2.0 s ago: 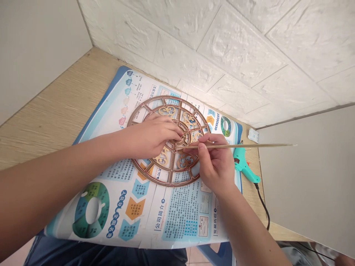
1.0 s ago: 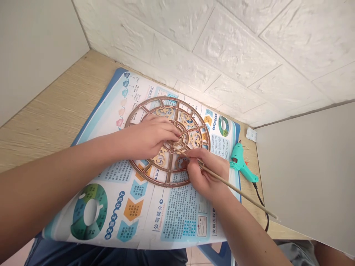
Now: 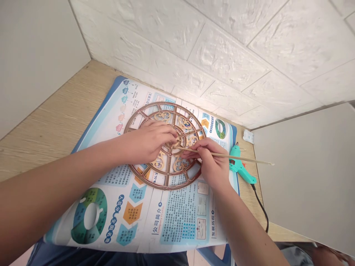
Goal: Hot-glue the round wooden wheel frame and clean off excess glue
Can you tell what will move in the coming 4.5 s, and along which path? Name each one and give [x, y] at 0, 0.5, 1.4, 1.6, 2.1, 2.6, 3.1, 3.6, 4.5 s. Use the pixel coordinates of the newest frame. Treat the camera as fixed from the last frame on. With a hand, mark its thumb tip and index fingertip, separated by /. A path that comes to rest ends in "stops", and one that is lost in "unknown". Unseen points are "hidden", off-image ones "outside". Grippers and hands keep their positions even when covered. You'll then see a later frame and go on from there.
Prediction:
long thin bamboo stick: [224, 156] [224, 155] [225, 161] [226, 164] [227, 158] [228, 165] [228, 160] [226, 159] [224, 153]
left hand: [159, 143]/[175, 145] [162, 141]/[173, 144] [164, 141]/[174, 144] [164, 140]/[174, 144] [164, 140]/[174, 144] [164, 142]/[174, 144] [163, 142]/[175, 144] [165, 141]/[178, 141] [171, 159]/[178, 153]
right hand: [196, 149]/[193, 150] [196, 147]/[193, 149] [196, 153]/[190, 158] [194, 153]/[187, 159] [196, 149]/[191, 154] [195, 153]/[188, 160] [195, 152]/[190, 158] [195, 152]/[190, 158] [193, 148]/[192, 154]

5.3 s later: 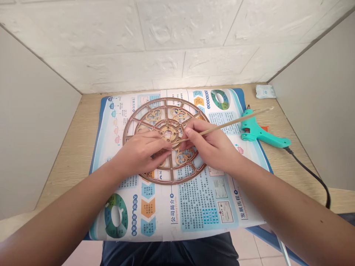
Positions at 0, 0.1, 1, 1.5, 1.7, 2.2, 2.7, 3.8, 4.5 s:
long thin bamboo stick: [222, 126] [221, 124] [216, 127] [209, 133] [219, 130] [222, 129] [228, 124] [233, 121] [207, 118]
right hand: [184, 129]/[187, 141] [181, 129]/[187, 142] [177, 132]/[193, 142] [175, 135]/[185, 145] [180, 131]/[191, 142] [180, 132]/[189, 144] [181, 131]/[190, 144] [182, 124]/[192, 140] [187, 111]/[191, 128]

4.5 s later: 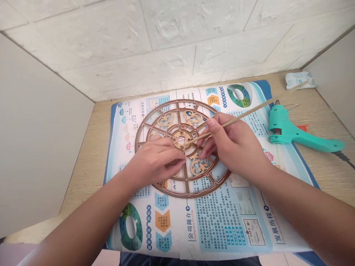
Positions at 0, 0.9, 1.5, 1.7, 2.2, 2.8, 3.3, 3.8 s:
long thin bamboo stick: [229, 123] [262, 132] [261, 116] [266, 111] [276, 112] [251, 126] [236, 131] [237, 130]
left hand: [182, 159]/[183, 161] [175, 147]/[175, 153] [159, 133]/[166, 138] [145, 124]/[149, 130] [109, 108]/[116, 109] [120, 109]/[126, 112] [127, 112]/[131, 118] unknown
right hand: [203, 116]/[207, 134] [214, 127]/[211, 144] [251, 91]/[228, 124] [263, 78]/[234, 118] [255, 88]/[233, 119] [206, 126]/[208, 141] [201, 129]/[204, 142] [201, 129]/[204, 141]

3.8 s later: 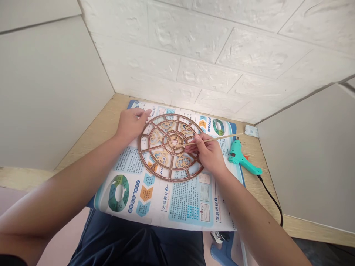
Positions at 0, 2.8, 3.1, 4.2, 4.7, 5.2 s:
long thin bamboo stick: [211, 140] [214, 132] [197, 131] [204, 143] [203, 147] [200, 146]
right hand: [194, 133]/[192, 144] [206, 128]/[202, 144] [194, 135]/[188, 146] [183, 147]/[182, 153] stops

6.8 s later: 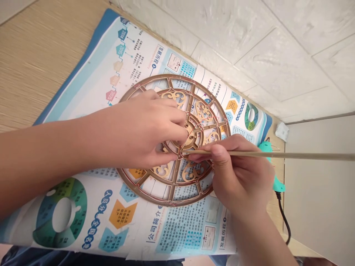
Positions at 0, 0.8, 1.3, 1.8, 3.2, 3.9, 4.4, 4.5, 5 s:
long thin bamboo stick: [268, 154] [267, 173] [274, 179] [284, 173] [339, 177] [354, 212] outside outside [347, 201]
left hand: [178, 153]/[173, 149] [177, 154]/[171, 154] [177, 157]/[172, 155] [176, 155]/[172, 154] [195, 143]/[184, 152] [187, 139]/[169, 154] [187, 143]/[169, 156] [184, 143]/[167, 155] [182, 146]/[168, 157]
right hand: [206, 145]/[200, 158] [195, 153]/[199, 163] [194, 147]/[202, 170] [203, 143]/[205, 170] [260, 147]/[232, 157] [227, 158]/[239, 157] [219, 162]/[252, 157] [219, 163]/[256, 159] [225, 155]/[249, 152]

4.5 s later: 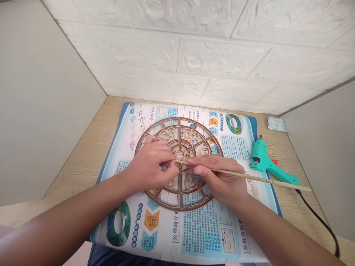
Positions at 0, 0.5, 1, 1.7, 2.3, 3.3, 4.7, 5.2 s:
long thin bamboo stick: [243, 175] [239, 169] [240, 175] [237, 171] [239, 171] [241, 173] [241, 170] [241, 171]
right hand: [189, 167]/[187, 161] [191, 162]/[188, 159] [188, 166]/[186, 161] [189, 161]/[186, 160] [189, 162]/[188, 162] [189, 163]/[187, 165] [189, 160]/[189, 169] [190, 161]/[189, 168]

